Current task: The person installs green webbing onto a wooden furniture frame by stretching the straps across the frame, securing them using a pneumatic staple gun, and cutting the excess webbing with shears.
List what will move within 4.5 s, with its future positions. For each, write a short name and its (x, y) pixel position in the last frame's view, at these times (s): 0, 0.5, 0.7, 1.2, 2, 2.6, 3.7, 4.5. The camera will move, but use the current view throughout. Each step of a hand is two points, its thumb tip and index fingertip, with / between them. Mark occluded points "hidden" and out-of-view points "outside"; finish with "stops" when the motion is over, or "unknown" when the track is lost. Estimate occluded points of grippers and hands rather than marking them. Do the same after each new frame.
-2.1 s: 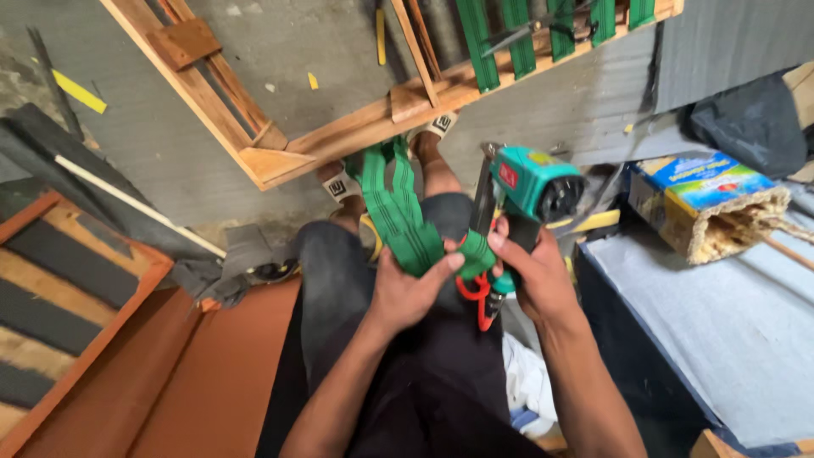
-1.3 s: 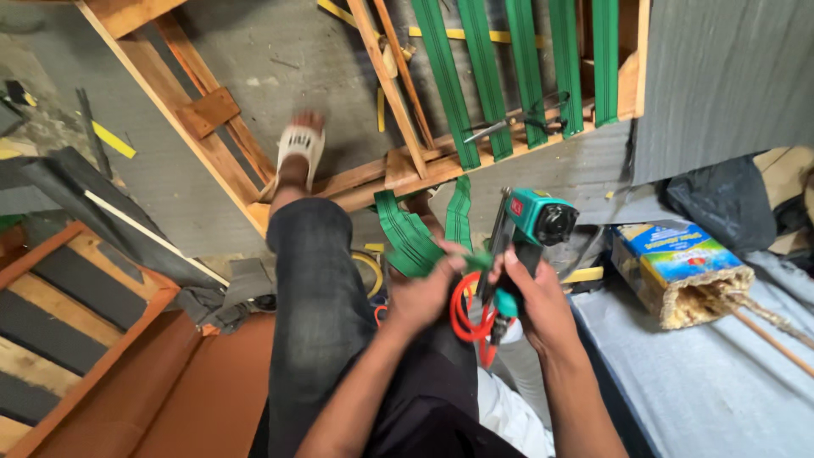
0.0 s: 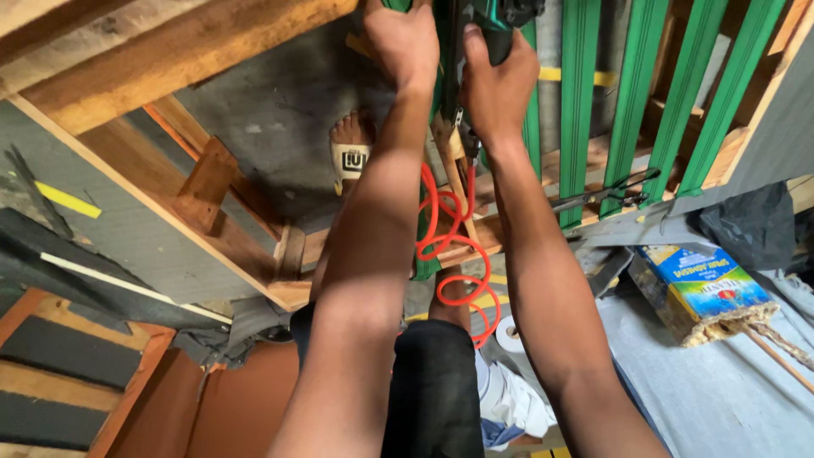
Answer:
teal pneumatic staple gun: (490, 19) (457, 24) (469, 21) (474, 50) (430, 42) (411, 40) (415, 67) (367, 77)
red coiled air hose: (453, 248) (444, 244) (442, 245) (435, 257) (430, 249) (425, 250) (409, 262) (395, 247)
green webbing strap: (430, 140) (388, 140) (395, 116) (412, 138) (379, 113) (366, 126) (303, 54) (303, 54)
green webbing strap: (394, 5) (348, 59) (377, 87) (386, 103) (338, 24) (332, 18) (373, 135) (341, 89)
left hand: outside (367, 58)/(391, 64) (415, 89)/(420, 91) (424, 103)/(415, 66) (357, 12)/(338, 3) outside (365, 140)/(351, 101) (310, 33)/(319, 42)
right hand: (470, 28)/(474, 51) (437, 38)/(447, 45) (439, 44)/(449, 54) (442, 89)/(450, 90) (402, 61)/(415, 83) (384, 57)/(392, 70) (379, 112)/(393, 105) (343, 103)/(344, 107)

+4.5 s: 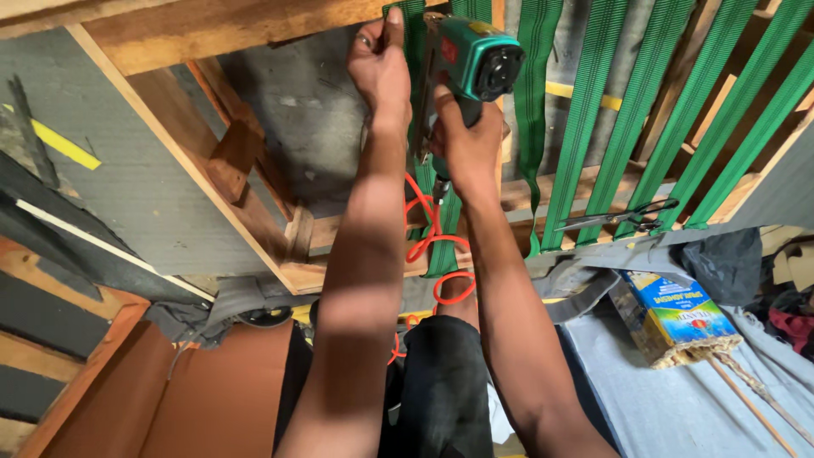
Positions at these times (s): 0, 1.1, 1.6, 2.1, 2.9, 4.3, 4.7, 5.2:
teal pneumatic staple gun: (468, 70) (420, 64) (705, 222) hidden hidden (580, 315) (487, 300) (500, 306)
red coiled air hose: (432, 242) (422, 230) (539, 289) (559, 258) (559, 258) (520, 298) (514, 285) (507, 284)
green webbing strap: (410, 76) (410, 145) stops
green webbing strap: (534, 89) (534, 89) (534, 89) (490, 180) (478, 176) (404, 165) (403, 179) (425, 185)
left hand: (393, 15)/(398, 26) (357, 84)/(377, 71) (471, 162)/(472, 156) (513, 278)/(505, 273) (522, 282)/(517, 271) (499, 235)/(494, 219) (492, 257)/(491, 241) (511, 258)/(511, 251)
right hand: (439, 91)/(434, 96) (416, 106)/(427, 89) (670, 245)/(733, 233) (628, 237)/(631, 234) (494, 276)/(491, 270) (618, 324)/(611, 307) (509, 296)/(521, 280) (515, 307)/(527, 291)

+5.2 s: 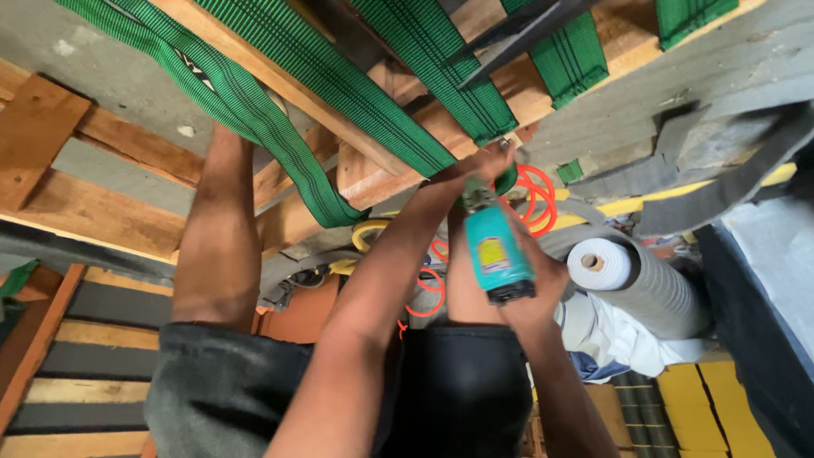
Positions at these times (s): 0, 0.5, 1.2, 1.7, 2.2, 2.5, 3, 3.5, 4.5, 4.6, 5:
teal pneumatic staple gun: (496, 248) (461, 237) (542, 177) (494, 43) (485, 134) (485, 134) (485, 134) (485, 134) (431, 255) (420, 252) (427, 247)
red coiled air hose: (532, 201) (516, 203) (489, 218) (441, 236) (475, 161) (475, 161) (475, 161) (475, 161) (421, 252) stops
green webbing strap: (235, 89) (235, 89) (235, 89) (235, 89) (257, 126) (288, 126) (259, 104) (262, 71) (334, 103) (334, 107) (342, 111)
green webbing strap: (159, 53) (159, 53) (159, 53) outside (19, 157) (200, 186) stops
green webbing strap: (337, 83) (300, 49) (359, 75) stops
left hand: (511, 158)/(507, 147) (368, 184)/(360, 181) (445, 291)/(439, 245) (214, 103)/(206, 90) (177, 226)/(147, 216) (425, 255)/(447, 241) (439, 170)/(429, 168) (455, 141)/(446, 139) (451, 167)/(446, 161) stops
right hand: (489, 258)/(508, 225) (460, 251)/(486, 218) (498, 238)/(532, 190) (408, 105)/(406, 50) (337, 223)/(344, 216) (418, 222)/(425, 217) (445, 208)/(448, 201) (463, 198)/(508, 182) (424, 274)/(432, 246) (414, 268)/(421, 237) (416, 265)/(427, 241)

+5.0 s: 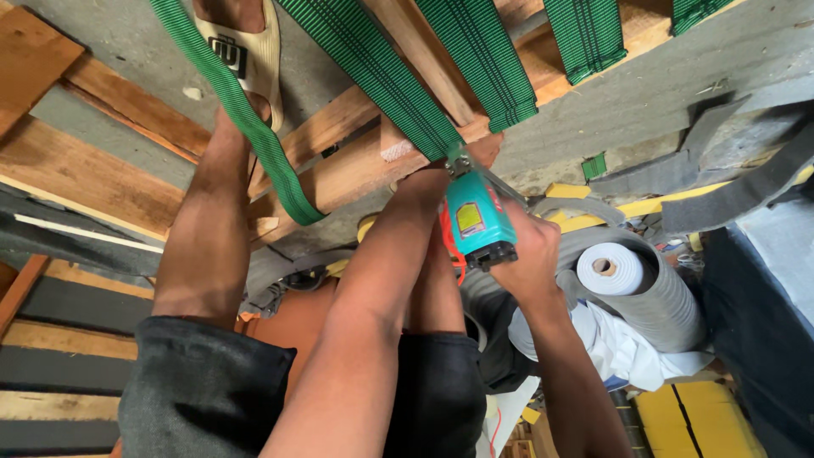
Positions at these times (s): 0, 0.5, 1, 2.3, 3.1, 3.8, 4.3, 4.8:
teal pneumatic staple gun: (477, 216) (500, 219) (463, 209) (483, 78) (483, 78) (448, 59) (398, 251) (413, 250)
red coiled air hose: (449, 239) (460, 250) (433, 239) (511, 170) (511, 170) (441, 252) (431, 211) (437, 210)
green webbing strap: (375, 70) (390, 87) (375, 65) (368, 90) stops
green webbing strap: (239, 108) (239, 108) (239, 108) (257, 77) (237, 86) (261, 74) (296, 96) (298, 112)
left hand: (491, 141)/(488, 132) (443, 229)/(432, 221) (391, 153)/(389, 148) (364, 273)/(365, 260) (467, 117)/(457, 118) (236, 35)/(241, 34) (227, 38)/(247, 31) (450, 146)/(450, 132)
right hand: (473, 231)/(489, 201) (496, 234)/(512, 207) (451, 220)/(471, 192) (383, 194)/(394, 192) (428, 191)/(427, 191) (463, 125)/(501, 47) (393, 267)/(408, 232) (409, 264)/(421, 236)

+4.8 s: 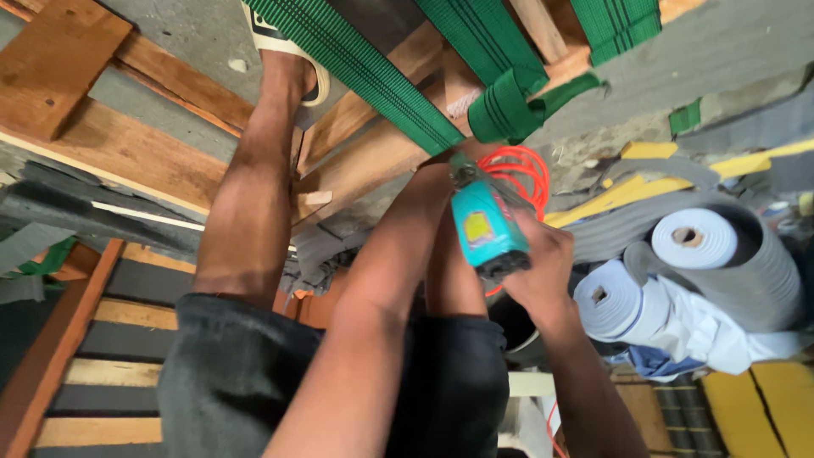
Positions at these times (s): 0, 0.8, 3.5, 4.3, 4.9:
teal pneumatic staple gun: (487, 225) (465, 219) hidden hidden hidden
red coiled air hose: (519, 178) (522, 184) (792, 129) stops
green webbing strap: (362, 70) (353, 50) outside stops
green webbing strap: (619, 25) (619, 25) outside outside outside
left hand: (536, 101)/(535, 85) (376, 158)/(376, 148) (608, 91)/(617, 80) (625, 94)/(646, 85) (619, 98)/(644, 115)
right hand: (486, 240)/(501, 208) (457, 232)/(482, 194) unknown

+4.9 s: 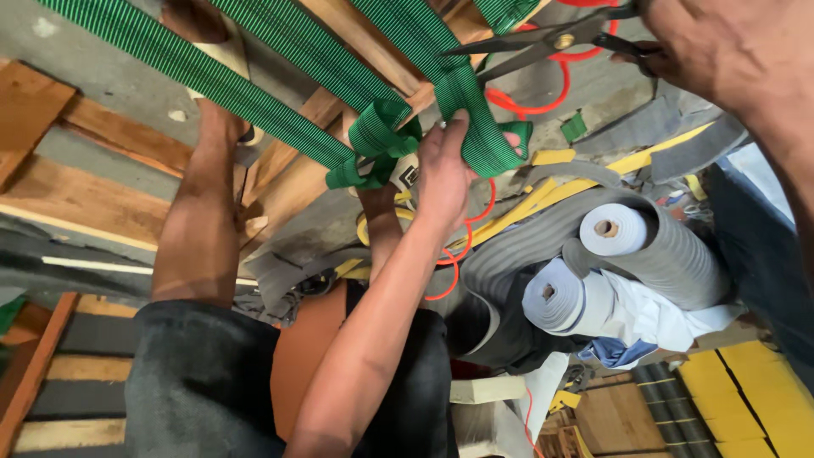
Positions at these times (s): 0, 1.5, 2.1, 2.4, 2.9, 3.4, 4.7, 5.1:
black-handled shears: (563, 41) (467, 110) (408, 137) (386, 152) (375, 51) (411, 77) stops
green webbing strap: (210, 79) (210, 79) (229, 98) (237, 101) (15, 2) stops
green webbing strap: (420, 36) (418, 53) stops
bunch of green webbing offcuts: hidden (412, 175) (390, 185) (391, 202) (310, 215) outside hidden hidden
left hand: (459, 111)/(484, 121) (406, 208)/(398, 205) (364, 212)/(368, 206) (379, 221)/(380, 225) (290, 256)/(290, 254) outside unknown
right hand: (640, 56)/(664, 16) (547, 100)/(537, 92) (481, 117)/(471, 108) (450, 135)/(441, 124) (463, 60)/(452, 39) outside outside outside

